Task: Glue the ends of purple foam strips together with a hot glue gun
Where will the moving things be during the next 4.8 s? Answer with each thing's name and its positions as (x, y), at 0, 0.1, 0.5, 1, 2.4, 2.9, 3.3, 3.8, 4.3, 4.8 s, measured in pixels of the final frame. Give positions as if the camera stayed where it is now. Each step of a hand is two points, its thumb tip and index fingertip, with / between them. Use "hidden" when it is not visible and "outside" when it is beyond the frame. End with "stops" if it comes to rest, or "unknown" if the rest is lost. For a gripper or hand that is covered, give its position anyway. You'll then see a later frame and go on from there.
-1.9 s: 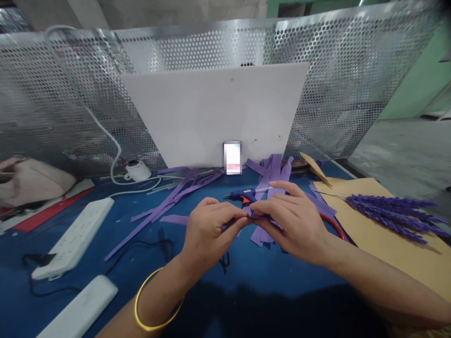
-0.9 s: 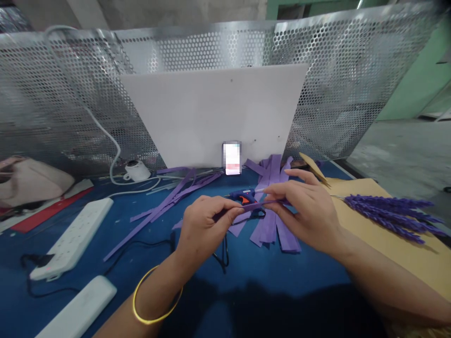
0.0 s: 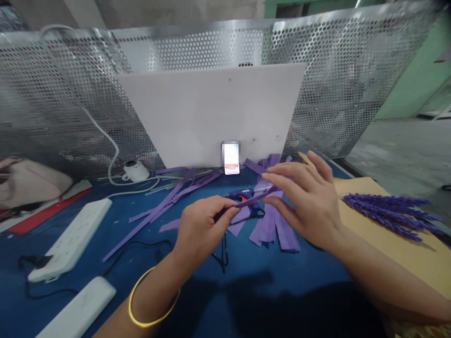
long purple foam strip: (252, 200) (249, 210) (246, 213) (244, 214) (244, 215) (253, 201) (255, 183) (229, 198) (228, 231) (230, 253)
left hand: (236, 208)/(240, 209) (240, 212)/(245, 213) (243, 220)/(248, 224) (232, 213)/(235, 221) (245, 220)/(242, 226) (230, 207)/(224, 218) (203, 197)/(195, 203) (177, 210)/(168, 211) (200, 227)/(206, 228) (232, 251)/(226, 255)
right hand: (266, 194)/(263, 184) (257, 205)/(252, 196) (258, 212)/(254, 222) (260, 205)/(257, 216) (247, 218)/(250, 222) (280, 191)/(279, 197) (315, 163)/(317, 171) (283, 193)/(286, 198) (248, 239)/(251, 244) (235, 261)/(240, 266)

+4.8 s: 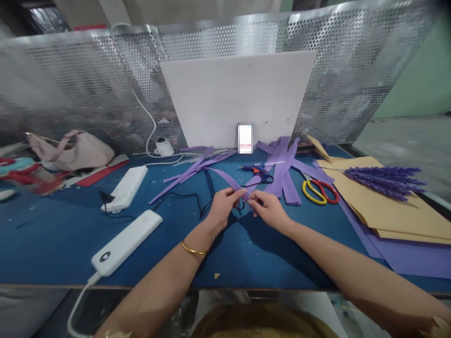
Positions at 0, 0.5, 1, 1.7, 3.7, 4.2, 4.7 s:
long purple foam strip: (245, 194) (229, 195) (227, 197) (243, 192) (235, 189) stops
left hand: (247, 188)/(242, 196) (195, 165)/(195, 170) (176, 170)/(180, 169) (238, 187)/(237, 190) (230, 181)/(228, 184) stops
right hand: (248, 201)/(252, 206) (259, 217)/(265, 215) (266, 221)/(273, 217) (249, 205)/(255, 207) unknown

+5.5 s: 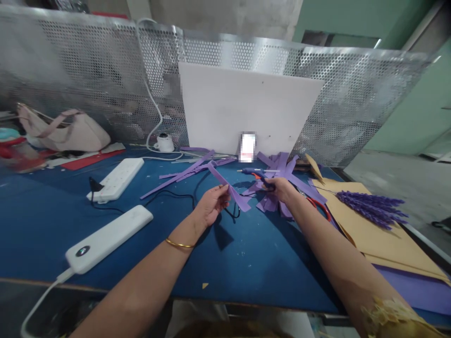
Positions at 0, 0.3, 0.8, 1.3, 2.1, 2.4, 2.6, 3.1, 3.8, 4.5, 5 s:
long purple foam strip: (235, 194) (234, 192) (239, 198) (239, 201) (240, 202) (241, 203) (241, 203) (240, 202) (238, 200) (235, 197) (234, 194)
blue hot glue gun: (262, 177) (273, 178) (280, 189) (268, 208) (264, 212) stops
left hand: (229, 186)/(228, 189) (227, 182)/(225, 186) (237, 189)/(233, 192) (238, 190)/(231, 193) (239, 190)/(233, 194) (239, 191)/(233, 194) (239, 190)/(233, 193) (238, 190)/(234, 192) (237, 189)/(231, 191) (234, 187)/(227, 189) (232, 185)/(224, 187)
right hand: (262, 174)/(262, 175) (265, 174)/(264, 173) (269, 201)/(267, 199) (262, 218)/(258, 218) (256, 222)/(259, 221) (256, 220)/(260, 221) (255, 220)/(260, 221) (256, 218)/(264, 223) (255, 218)/(265, 222) stops

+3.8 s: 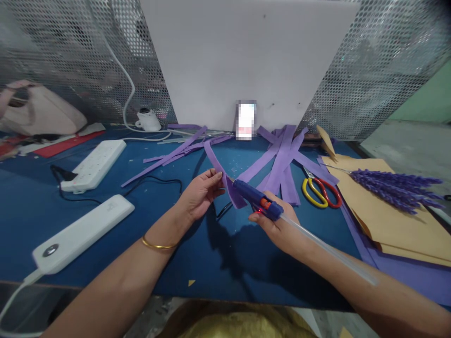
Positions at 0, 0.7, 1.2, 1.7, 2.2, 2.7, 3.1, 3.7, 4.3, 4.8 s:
long purple foam strip: (230, 187) (226, 184) (224, 180) (222, 179) (221, 177) (222, 176) (222, 177) (225, 178) (227, 180) (228, 181)
blue hot glue gun: (259, 200) (259, 201) (258, 201) (258, 201) (257, 201) (262, 193) (261, 193) (274, 179) (269, 179) (275, 163)
left hand: (227, 174)/(222, 175) (223, 171)/(217, 174) (220, 169)/(213, 171) (217, 167)/(208, 169) stops
right hand: (249, 210)/(261, 213) (249, 210)/(262, 214) (249, 211)/(264, 215) (249, 212)/(264, 215) (248, 212)/(263, 216) (254, 204)/(255, 213) (253, 202)/(254, 212) (269, 171)/(268, 181) (265, 187)/(269, 184) (272, 179)/(275, 166)

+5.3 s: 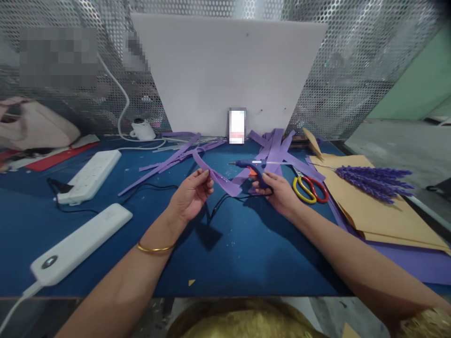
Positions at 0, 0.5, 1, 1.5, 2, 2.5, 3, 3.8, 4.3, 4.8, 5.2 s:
long purple foam strip: (223, 183) (232, 181) (241, 184) (243, 190) (245, 194) (245, 195) (244, 198) stops
left hand: (212, 171)/(206, 174) (222, 178)/(215, 177) (234, 186)/(230, 188) (234, 198)/(231, 187) (240, 200)/(239, 202) (240, 201)/(238, 199) (234, 200)/(237, 201) (237, 200)/(239, 203) (239, 203)/(241, 204) stops
right hand: (259, 175)/(256, 173) (256, 184)/(256, 174) (252, 188)/(255, 189) (255, 192)/(257, 196) (254, 190)/(264, 196) (255, 191)/(262, 182) (251, 196)/(258, 186) (251, 200)/(254, 192) (250, 202)/(252, 195) stops

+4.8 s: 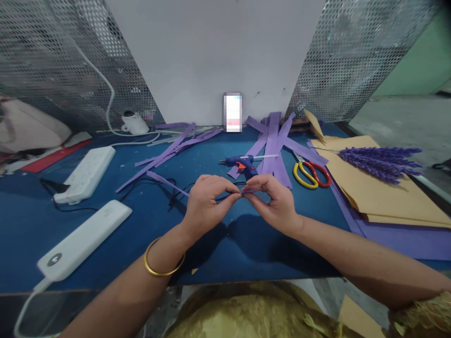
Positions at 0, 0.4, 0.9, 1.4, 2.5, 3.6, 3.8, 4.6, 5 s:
long purple foam strip: (242, 192) (243, 190) (242, 188) (243, 181) (231, 185) (231, 184) (231, 184) (234, 185) (228, 186)
left hand: (241, 192)/(239, 196) (239, 191)/(239, 193) (238, 188)/(236, 192) (232, 181)/(233, 185) (203, 165)/(207, 172) (217, 171)/(218, 178) (213, 169)/(208, 192) (223, 175)/(221, 184) (189, 156)/(193, 181)
right hand: (247, 193)/(248, 186) (248, 192)/(250, 185) (250, 189)/(253, 182) (256, 181)/(261, 174) (255, 184)/(257, 176) (254, 183)/(254, 176) (254, 184)/(253, 177) stops

